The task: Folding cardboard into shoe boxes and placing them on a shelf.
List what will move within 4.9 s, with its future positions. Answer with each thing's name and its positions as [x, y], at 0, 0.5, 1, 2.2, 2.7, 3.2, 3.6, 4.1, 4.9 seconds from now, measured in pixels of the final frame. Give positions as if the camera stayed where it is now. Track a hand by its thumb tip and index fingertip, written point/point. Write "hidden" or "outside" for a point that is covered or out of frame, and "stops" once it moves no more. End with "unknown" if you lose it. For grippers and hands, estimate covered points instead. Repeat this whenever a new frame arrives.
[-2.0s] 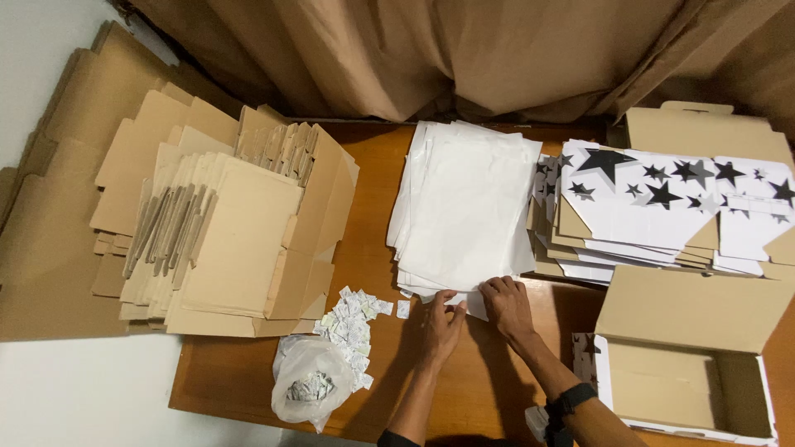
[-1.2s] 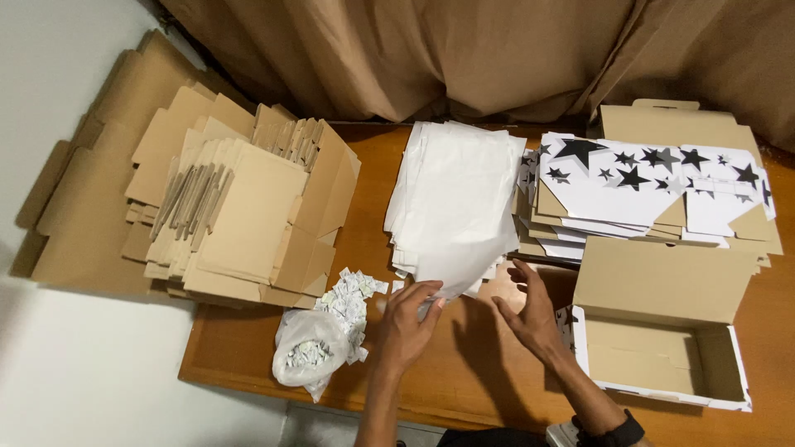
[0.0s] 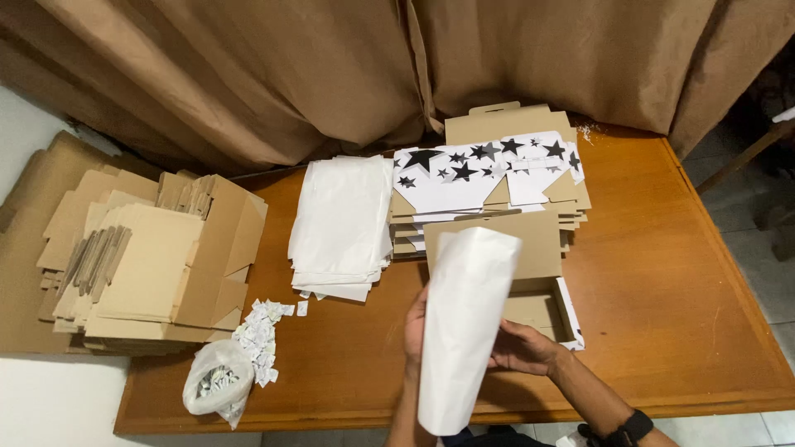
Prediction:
white tissue paper sheet: [463, 325] [488, 314] [519, 296] [520, 301] [516, 309] [509, 315] [508, 319] stops
left hand: [426, 285]/[454, 274] [459, 278]/[487, 269] [434, 274]/[443, 269] [481, 303]/[470, 285] [500, 327]/[491, 286] [498, 330]/[486, 291] [494, 331]/[485, 292] [492, 330]/[486, 294] [469, 338]/[487, 298]
right hand: [500, 314]/[466, 315] [541, 313]/[508, 298] [597, 282]/[586, 273] [572, 305]/[573, 285] [530, 329]/[521, 287] [523, 324]/[518, 284] [533, 323]/[519, 288] [536, 324]/[520, 294] [556, 324]/[524, 291]

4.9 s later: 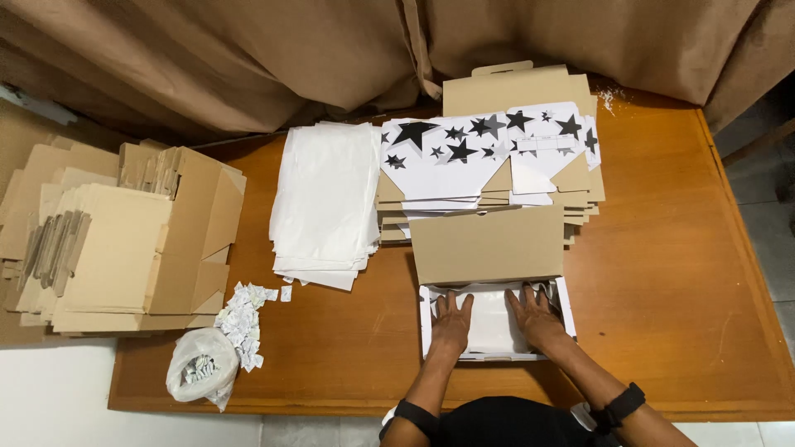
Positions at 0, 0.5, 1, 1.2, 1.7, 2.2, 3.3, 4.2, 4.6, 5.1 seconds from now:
white tissue paper sheet: [492, 320] [490, 320] [491, 320] [492, 320] [489, 321] [474, 324] stops
small white silica gel packet: [286, 293] [286, 293] [286, 293] [286, 293] [286, 293] [286, 293] [289, 299] [321, 323] [378, 302] [430, 306]
left hand: [447, 337]/[469, 296] [443, 341]/[470, 290] [445, 340]/[470, 289] [445, 336]/[471, 289] [469, 321]/[471, 297] [404, 337]/[388, 308] [300, 344]/[292, 335] [316, 326]/[318, 314] [371, 301]/[369, 302] [441, 314]/[439, 308]
right hand: [539, 326]/[509, 289] [530, 320]/[511, 287] [539, 330]/[511, 289] [534, 323]/[512, 288] [508, 325]/[498, 292] [424, 346]/[409, 311] [294, 317]/[279, 300] [313, 329]/[312, 320] [371, 312]/[372, 298] [471, 324]/[470, 311]

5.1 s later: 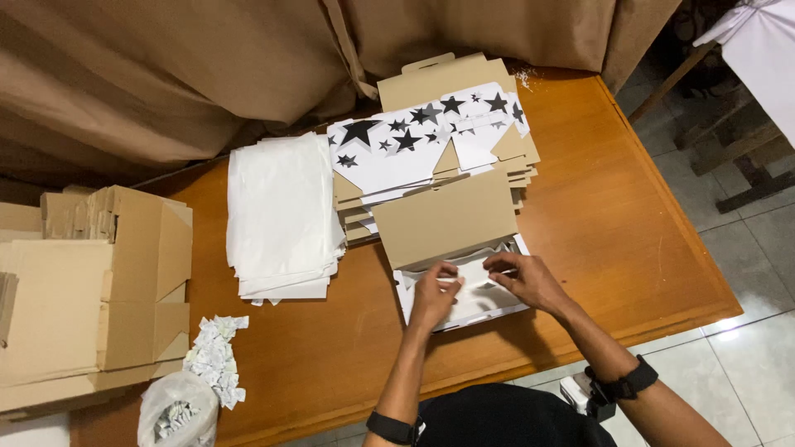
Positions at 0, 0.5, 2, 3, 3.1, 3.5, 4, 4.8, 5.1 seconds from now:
star-patterned shoe box: [457, 271] [466, 274] [484, 267] [481, 263] [481, 263] [481, 265] [473, 274] [441, 289] [379, 372]
small white silica gel packet: [444, 277] [495, 268] hidden hidden hidden hidden hidden hidden hidden
left hand: [459, 278]/[455, 273] [408, 250]/[376, 239] [473, 306]/[478, 296] [483, 308]/[483, 302] [485, 308]/[484, 302] [481, 308]/[483, 304] [512, 329]/[503, 324] [504, 364]/[433, 350] outside
right hand: [490, 276]/[486, 266] [514, 232]/[525, 202] [507, 299]/[496, 290] [509, 305]/[489, 296] [508, 305]/[489, 296] [505, 302]/[491, 294] [533, 262]/[527, 250] [502, 311]/[491, 282] [461, 380]/[439, 351]

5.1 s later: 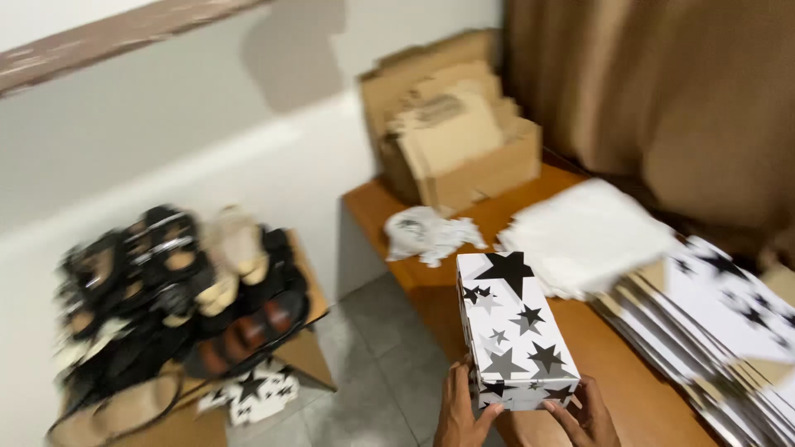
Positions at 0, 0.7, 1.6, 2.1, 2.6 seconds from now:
star-patterned shoe box: [513, 330] [238, 315] outside outside outside
left hand: [501, 405]/[468, 357] [235, 438]/[185, 404] outside outside outside
right hand: [550, 404]/[562, 375] [317, 385]/[325, 338] [48, 258]/[49, 213] outside outside

